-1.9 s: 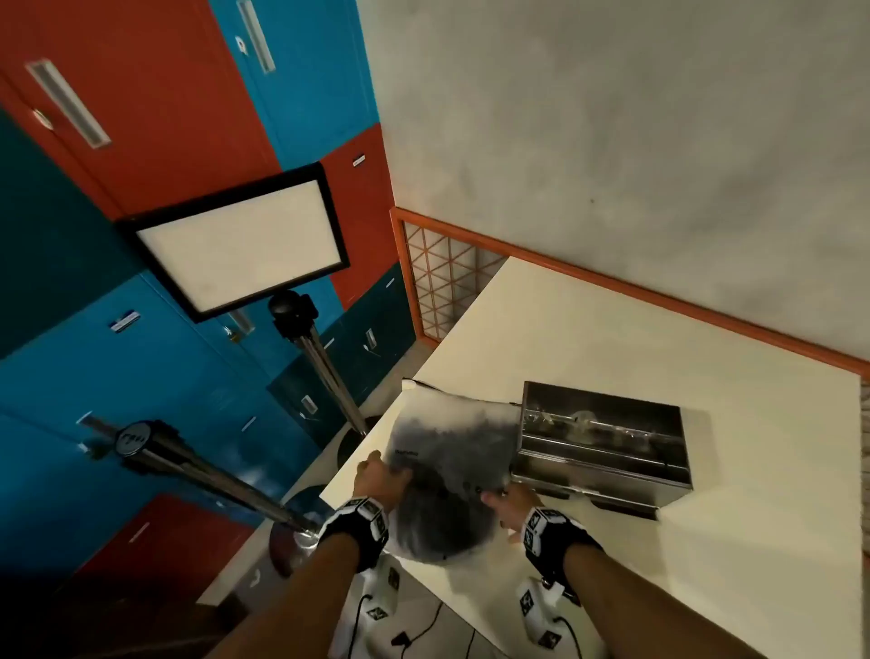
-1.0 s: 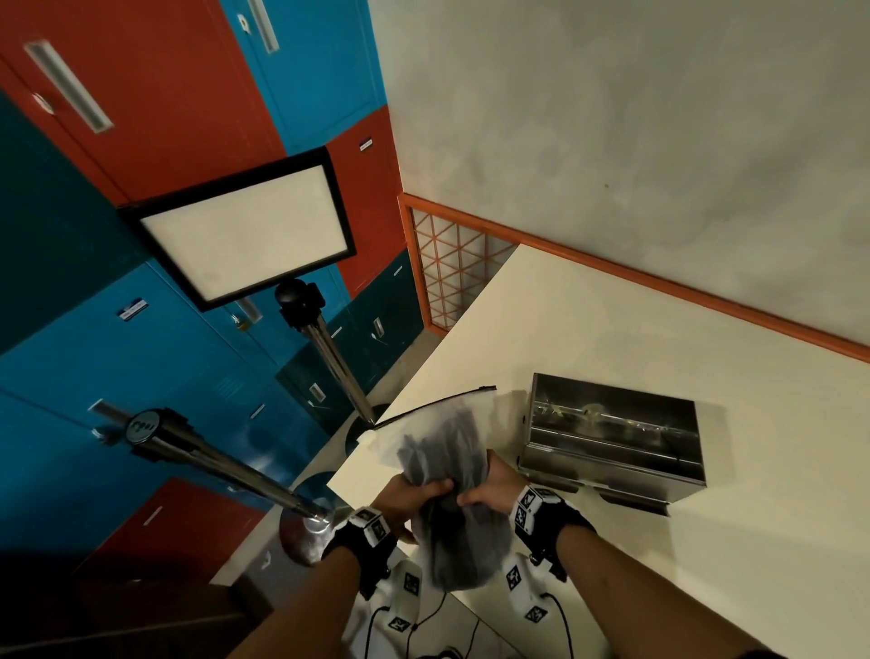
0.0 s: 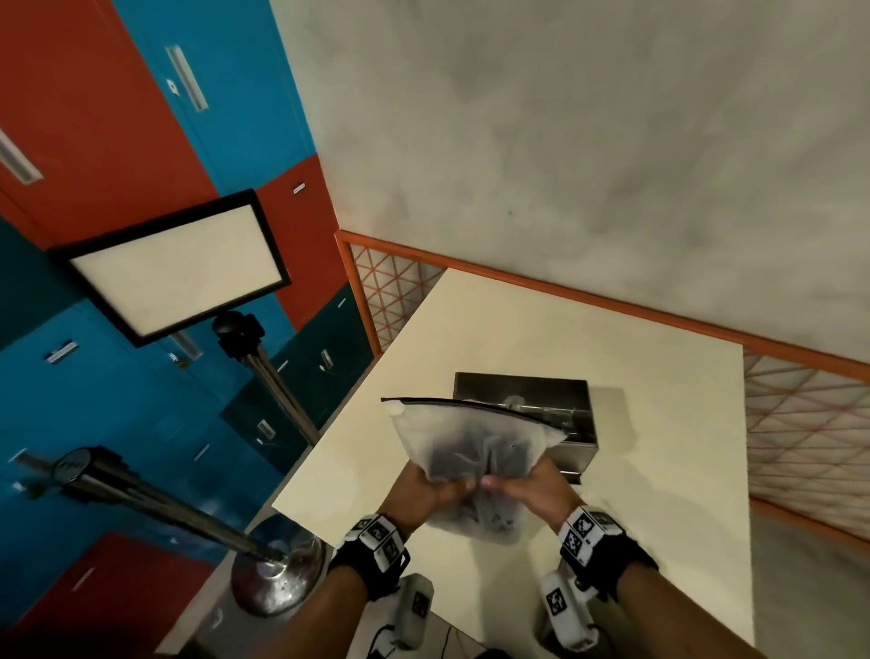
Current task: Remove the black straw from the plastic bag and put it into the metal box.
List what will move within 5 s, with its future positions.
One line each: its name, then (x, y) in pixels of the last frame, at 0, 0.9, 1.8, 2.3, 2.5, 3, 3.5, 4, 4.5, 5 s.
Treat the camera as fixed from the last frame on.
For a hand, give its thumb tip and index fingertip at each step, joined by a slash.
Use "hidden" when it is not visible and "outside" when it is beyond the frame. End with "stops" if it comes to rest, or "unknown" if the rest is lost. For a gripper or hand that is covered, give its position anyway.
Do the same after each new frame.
translucent plastic zip bag: (476, 462) (493, 471) (508, 483) (489, 468) (497, 468) (513, 481) (518, 480) (515, 473) (512, 476) (511, 482)
bunch of black straws: (478, 476) (496, 474) (509, 480) (484, 475) (491, 470) (516, 490) (519, 483) (507, 475) (498, 470) (498, 471)
left hand: (471, 481)/(461, 460) (463, 450)/(459, 451) (458, 445)/(471, 457) (434, 428)/(398, 394) (472, 425)/(471, 383) (546, 400)/(546, 399) (543, 403)/(536, 404) (508, 407)/(513, 404) (497, 399)/(496, 397) (499, 403)/(496, 401)
right hand: (483, 485)/(489, 468) (526, 418)/(522, 426) (546, 438)/(542, 447) (547, 413)/(537, 421) (560, 404)/(555, 410) (560, 391)/(541, 399) (564, 392)/(550, 412) (575, 395)/(566, 422) (533, 386)/(530, 378) (509, 400)/(513, 402)

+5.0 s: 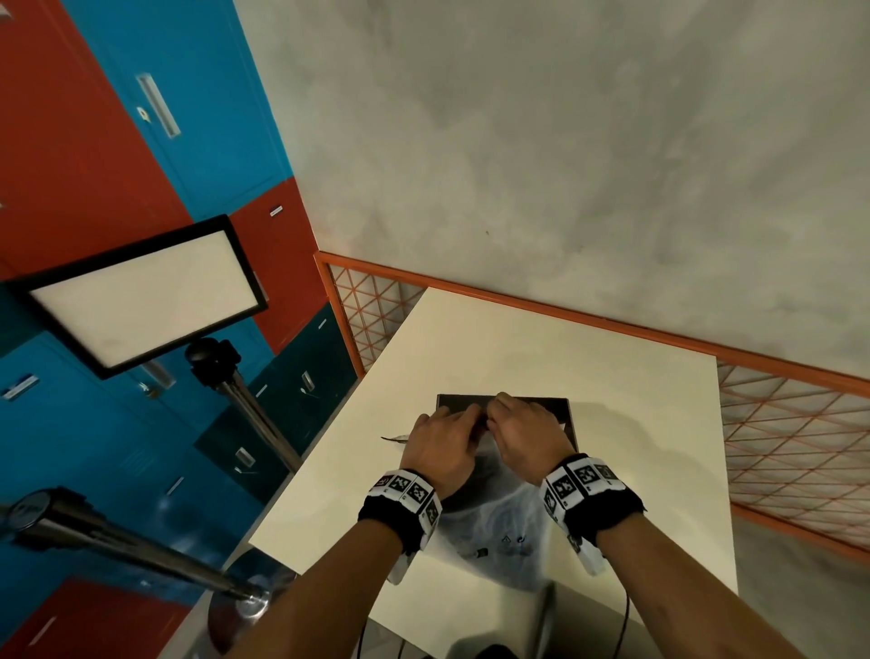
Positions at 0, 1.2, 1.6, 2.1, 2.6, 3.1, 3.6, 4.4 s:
translucent plastic zip bag: (495, 508) (488, 504) (488, 506) (486, 507) (484, 506) (484, 507) (481, 504) (477, 479)
bunch of black straws: (481, 497) (471, 491) (470, 493) (469, 496) (469, 495) (469, 495) (468, 488) (466, 462)
left hand: (480, 427)/(477, 425) (447, 423)/(451, 420) (421, 425)/(426, 425) (414, 427)/(420, 425) (415, 432)/(426, 427) (427, 423)/(427, 436) (421, 427)/(429, 427) (406, 430)/(427, 396)
right hand: (490, 424)/(495, 425) (458, 425)/(462, 431) (466, 422)/(467, 429) (463, 421)/(464, 426) (465, 423)/(467, 429) (454, 427)/(439, 418) (457, 418)/(477, 436) (530, 416)/(511, 402)

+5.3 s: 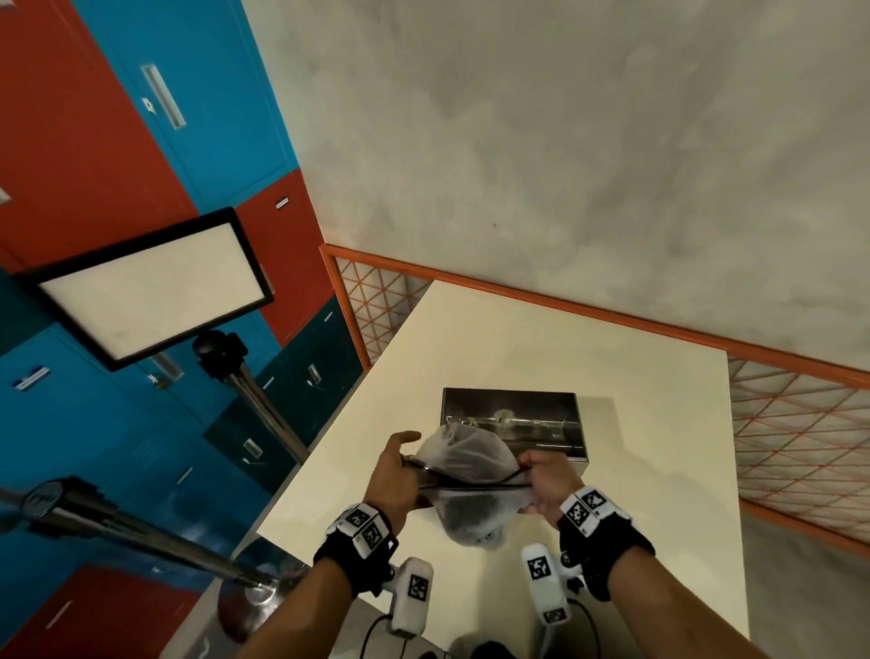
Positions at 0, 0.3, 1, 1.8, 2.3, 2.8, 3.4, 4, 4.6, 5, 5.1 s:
translucent plastic zip bag: (472, 485) (470, 493) (473, 521) (472, 506) (473, 494) (469, 497) (475, 514) (472, 516) (483, 510) (481, 496) (482, 495)
bunch of black straws: (472, 492) (467, 489) (468, 496) (471, 468) (469, 461) (469, 473) (471, 501) (469, 509) (481, 491) (476, 472) (475, 471)
left hand: (419, 474)/(421, 441) (431, 478)/(442, 452) (440, 466)/(450, 476) (447, 468)/(425, 493) (448, 505)/(441, 461) (429, 454)/(410, 431) (448, 445)/(457, 463) (461, 463)/(458, 480) (431, 457)/(424, 455) (446, 465)/(442, 476) (446, 467)/(445, 468)
right hand: (529, 480)/(510, 469) (507, 476)/(499, 440) (494, 464)/(494, 479) (505, 471)/(507, 471) (516, 497)/(501, 455) (496, 458)/(502, 438) (510, 455)/(500, 460) (499, 456)/(494, 456) (526, 462)/(526, 478) (516, 445)/(506, 459) (515, 450)/(504, 459)

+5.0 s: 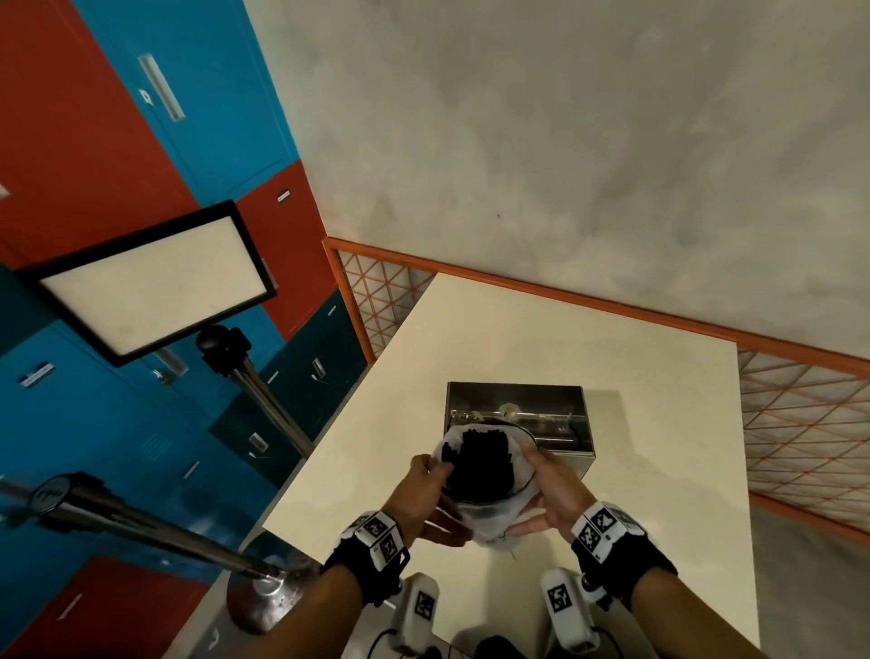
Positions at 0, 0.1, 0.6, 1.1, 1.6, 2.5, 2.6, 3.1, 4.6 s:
translucent plastic zip bag: (487, 492) (487, 491) (491, 485) (493, 494) (490, 510) (509, 518) (506, 519) (498, 527) (506, 507)
bunch of black straws: (481, 467) (480, 466) (486, 463) (490, 471) (487, 493) (490, 484) (491, 482) (495, 475) (485, 458)
left hand: (451, 460)/(447, 471) (451, 462)/(450, 464) (480, 508)/(454, 451) (432, 473)/(445, 458) (453, 463)/(455, 473) (503, 538)/(465, 431) (503, 526)/(460, 427) (495, 496)/(481, 455) (494, 491)/(479, 418)
right hand: (522, 440)/(512, 454) (521, 445)/(510, 454) (534, 508)/(516, 463) (529, 471)/(522, 451) (529, 469)/(519, 483) (544, 492)/(518, 474) (538, 492)/(517, 462) (504, 513)/(499, 437) (503, 505)/(508, 440)

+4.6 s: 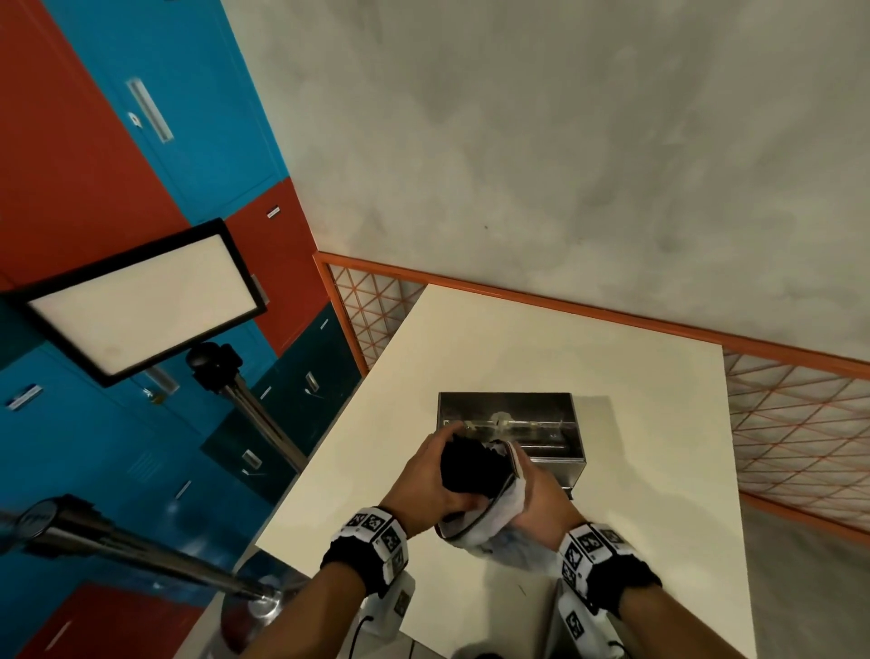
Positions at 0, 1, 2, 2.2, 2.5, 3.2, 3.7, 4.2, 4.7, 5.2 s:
translucent plastic zip bag: (498, 516) (549, 425) (550, 423) (551, 426) (546, 427) (543, 425) (542, 418) (507, 402) (509, 400) (513, 398)
bunch of black straws: (476, 467) (530, 425) (523, 433) (522, 436) (519, 440) (526, 438) (531, 426) (503, 413) (503, 416) (506, 421)
left hand: (485, 500)/(469, 428) (495, 396)/(498, 369) (481, 383)/(498, 394) (479, 388)/(495, 398) (481, 391)/(490, 398) (492, 395)/(493, 409) (481, 395)/(491, 415) (466, 390)/(484, 402) (469, 398)/(483, 408) (486, 386)/(488, 404)
right hand: (495, 515)/(499, 448) (517, 393)/(514, 360) (514, 432)/(506, 388) (529, 462)/(509, 397) (527, 448)/(501, 399) (515, 411)/(518, 395) (559, 381)/(573, 368) (517, 351)/(521, 341) (514, 380)/(525, 337) (525, 354)/(522, 338)

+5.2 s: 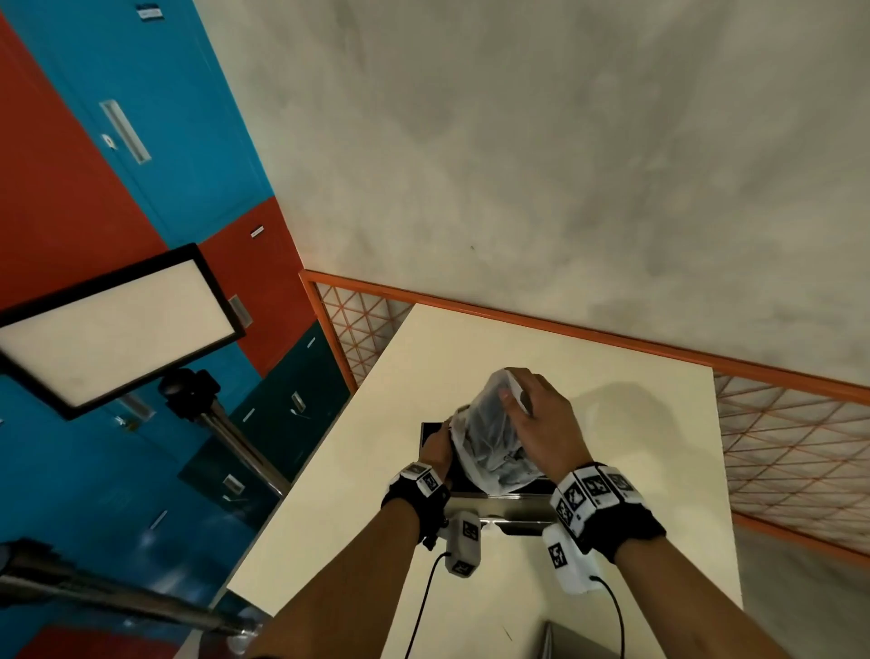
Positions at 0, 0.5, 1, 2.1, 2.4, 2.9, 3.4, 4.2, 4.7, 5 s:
translucent plastic zip bag: (495, 435) (494, 437) (496, 436) (506, 436) (486, 441) (490, 444) (490, 433) (500, 428) (496, 417) (503, 412)
bunch of black straws: (489, 455) (486, 456) (488, 456) (483, 474) (477, 477) (478, 478) (479, 472) stops
left hand: (470, 415)/(474, 432) (461, 418)/(469, 431) (466, 422)/(461, 437) (489, 491)/(476, 426) (492, 491)/(474, 426) (498, 490)/(478, 432) (493, 483)/(472, 426) (488, 472)/(471, 433) (482, 469)/(464, 422) (482, 478)/(460, 435)
right hand: (507, 389)/(504, 370) (502, 384)/(492, 373) (503, 381)/(495, 378) (494, 473)/(531, 416) (481, 466)/(500, 423) (510, 455)/(504, 418) (496, 434)/(503, 431) (504, 477)/(519, 425) (516, 433)/(528, 418) (515, 409)/(524, 420)

